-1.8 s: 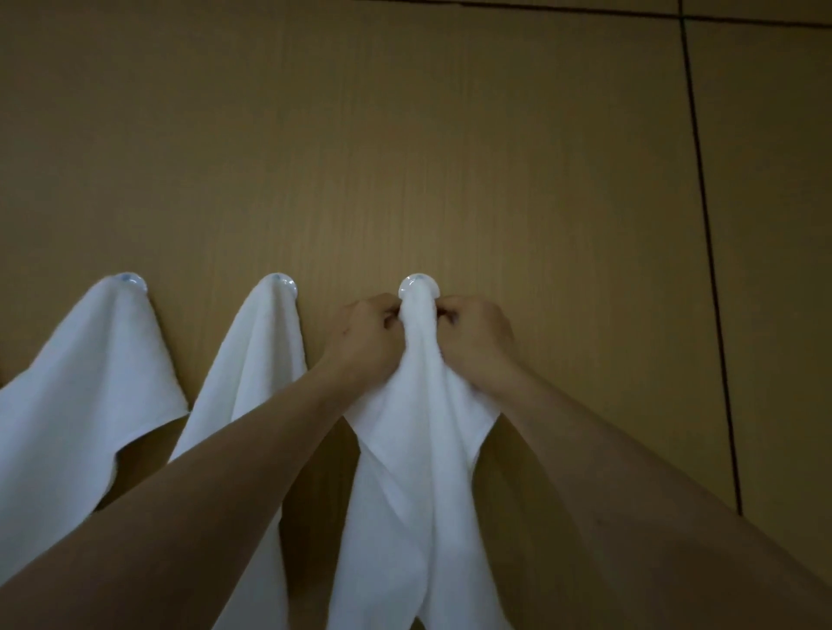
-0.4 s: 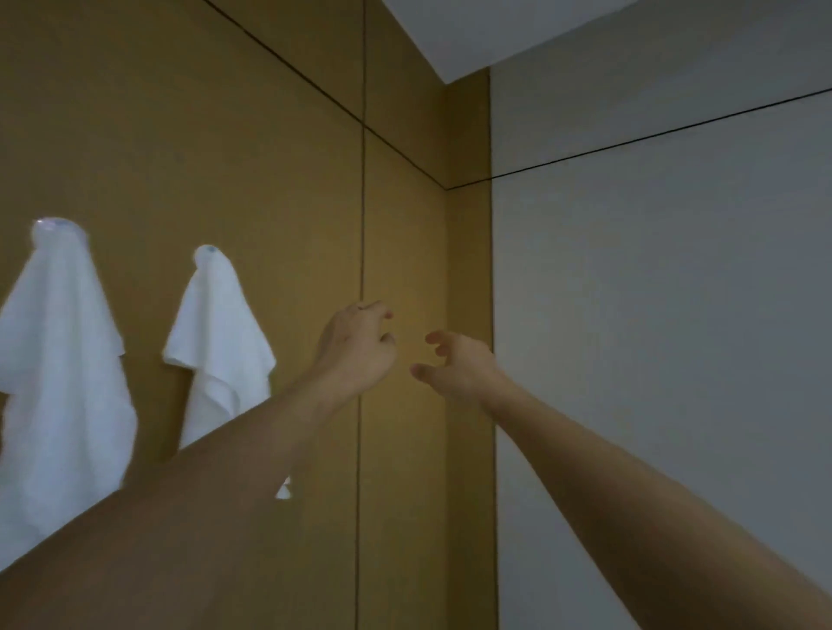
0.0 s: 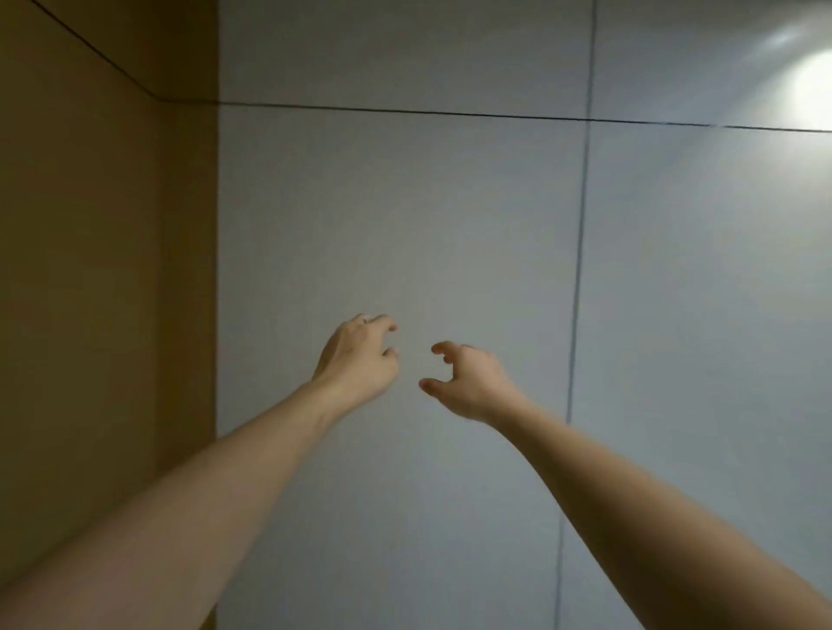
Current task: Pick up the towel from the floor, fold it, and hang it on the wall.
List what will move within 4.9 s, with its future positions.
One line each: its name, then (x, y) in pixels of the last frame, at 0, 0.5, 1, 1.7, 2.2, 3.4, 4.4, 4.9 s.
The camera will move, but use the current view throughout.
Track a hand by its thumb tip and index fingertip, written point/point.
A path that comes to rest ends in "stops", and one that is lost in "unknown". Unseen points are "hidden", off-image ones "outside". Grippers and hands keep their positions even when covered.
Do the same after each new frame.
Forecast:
left hand: (393, 345)/(394, 323) outside outside outside outside outside unknown
right hand: (419, 379)/(434, 346) outside outside outside outside outside unknown

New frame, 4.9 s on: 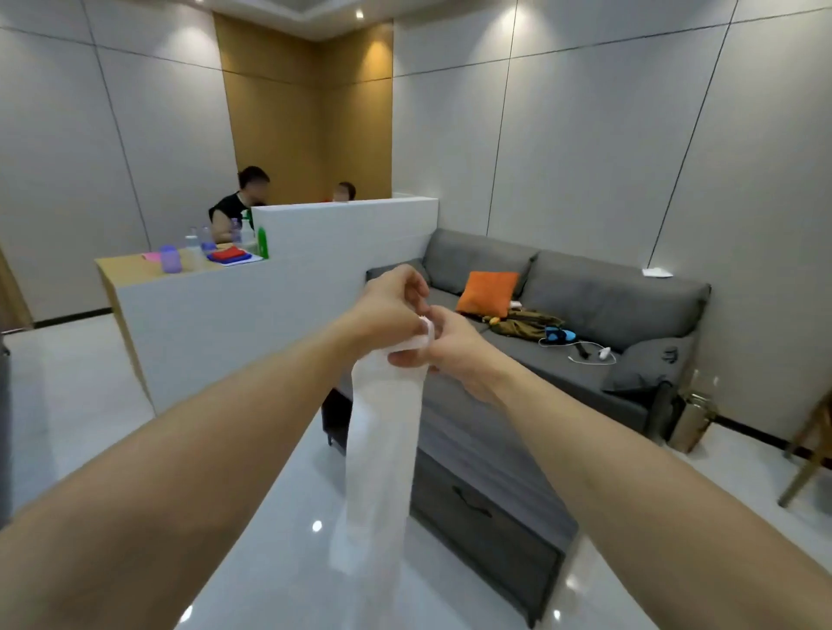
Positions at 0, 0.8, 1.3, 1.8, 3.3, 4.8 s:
white towel: (383, 455) (425, 351) (425, 314) (397, 291) (469, 352) (512, 430)
left hand: (424, 322)/(427, 293) (418, 265)/(416, 273) (425, 289)/(418, 291) (361, 232)/(359, 237) (472, 371)/(479, 375) (466, 410)/(456, 413)
right hand: (394, 361)/(401, 328) (442, 272)/(440, 261) (468, 236)/(465, 243) (436, 226)/(431, 229) (526, 349)/(519, 353) (513, 375)/(510, 376)

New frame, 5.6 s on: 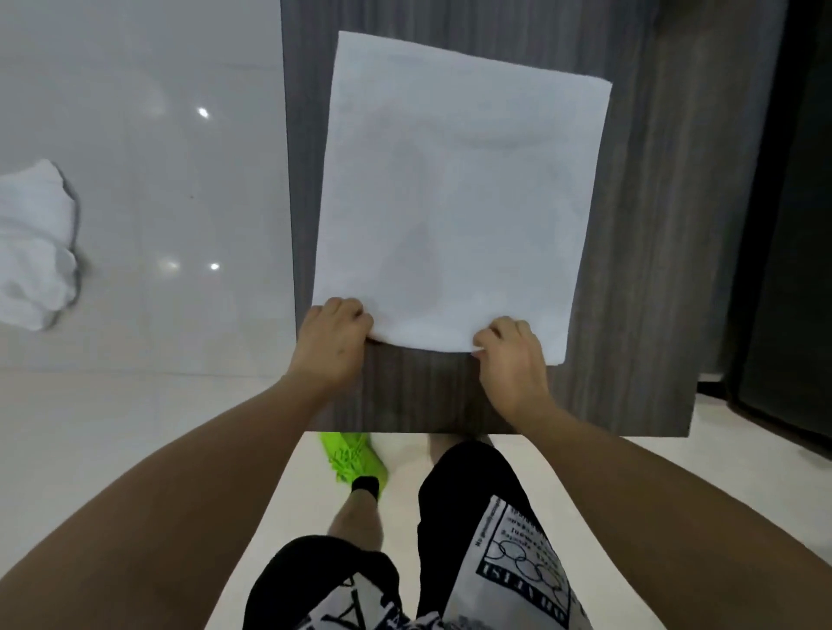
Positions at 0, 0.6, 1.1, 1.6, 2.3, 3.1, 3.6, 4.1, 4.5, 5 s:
white towel: (455, 201) (432, 162) hidden hidden hidden outside outside outside outside outside
left hand: (352, 336)/(356, 335) outside unknown
right hand: (488, 358)/(483, 351) (601, 197)/(607, 210) unknown

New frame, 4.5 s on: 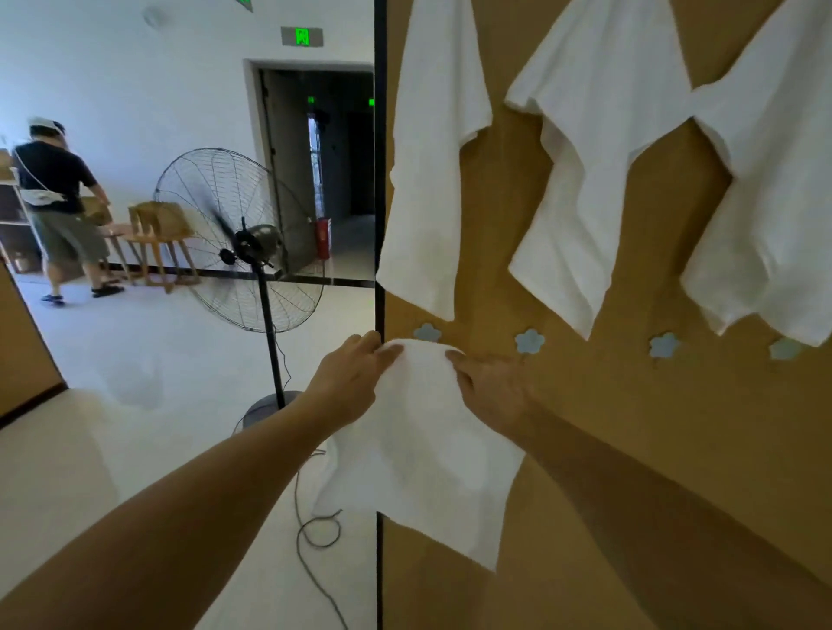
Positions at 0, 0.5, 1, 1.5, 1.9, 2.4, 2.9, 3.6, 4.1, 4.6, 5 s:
white towel: (422, 448) (414, 458) (428, 449) (467, 463) (464, 480) (464, 480) hidden hidden hidden hidden hidden
left hand: (373, 376)/(398, 339) (410, 391)/(413, 374) (411, 391)/(414, 392) (405, 417)/(417, 416) (418, 424)/(422, 409) unknown
right hand: (459, 367)/(451, 358) (430, 375)/(430, 363) (432, 393)/(439, 381) (434, 424)/(435, 423) (448, 484)/(477, 460) unknown

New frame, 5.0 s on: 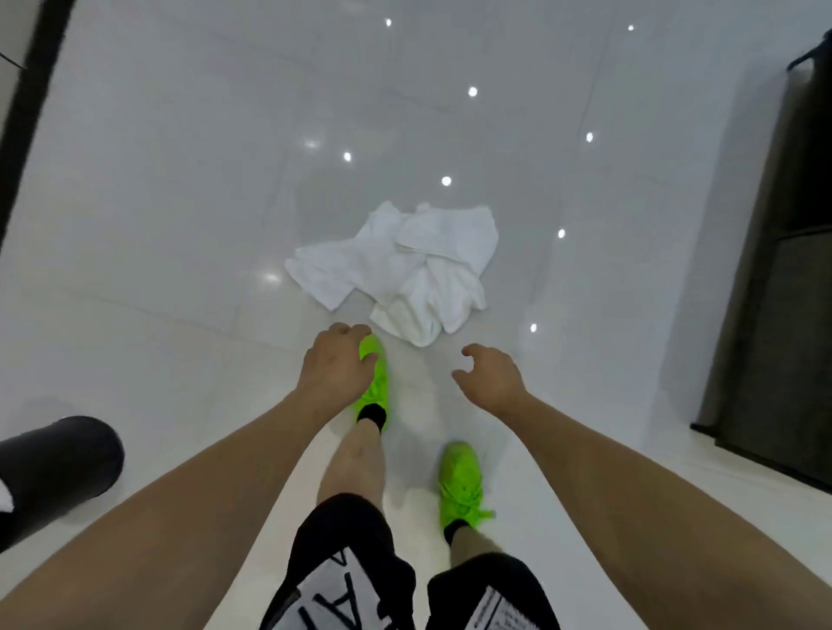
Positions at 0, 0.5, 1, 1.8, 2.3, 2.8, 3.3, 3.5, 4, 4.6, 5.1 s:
white towel: (354, 266) (354, 266) (357, 268) (380, 236) (732, 200) hidden hidden hidden hidden hidden outside
left hand: (373, 353)/(364, 330) (352, 321)/(344, 313) (345, 317)/(339, 316) (379, 239)/(376, 224) outside unknown
right hand: (454, 370)/(467, 347) (403, 329)/(411, 324) (385, 301)/(384, 303) (395, 222)/(393, 226) outside unknown

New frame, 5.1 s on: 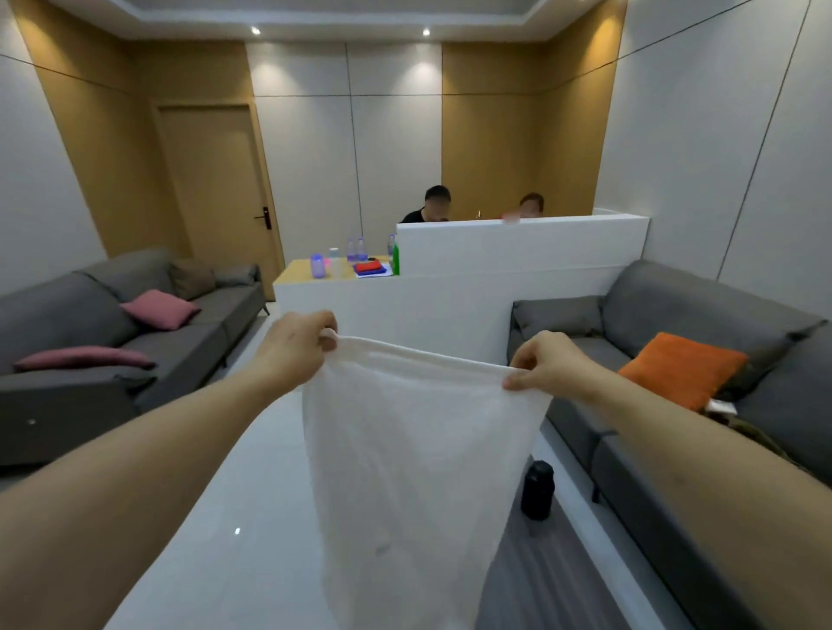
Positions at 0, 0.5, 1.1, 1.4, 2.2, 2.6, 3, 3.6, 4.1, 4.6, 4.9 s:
white towel: (413, 487) (385, 366) (432, 339) (464, 426) outside outside (468, 482) (453, 374) outside outside outside
left hand: (326, 337)/(334, 339) (324, 271)/(330, 271) (355, 283)/(361, 287) (373, 404)/(384, 407) outside outside (367, 358)/(372, 359) (356, 313)/(361, 316) outside outside outside
right hand: (503, 385)/(516, 383) (464, 277)/(461, 283) (507, 289)/(501, 287) (549, 409)/(539, 409) outside outside (535, 359)/(531, 364) (554, 319)/(546, 321) outside outside outside

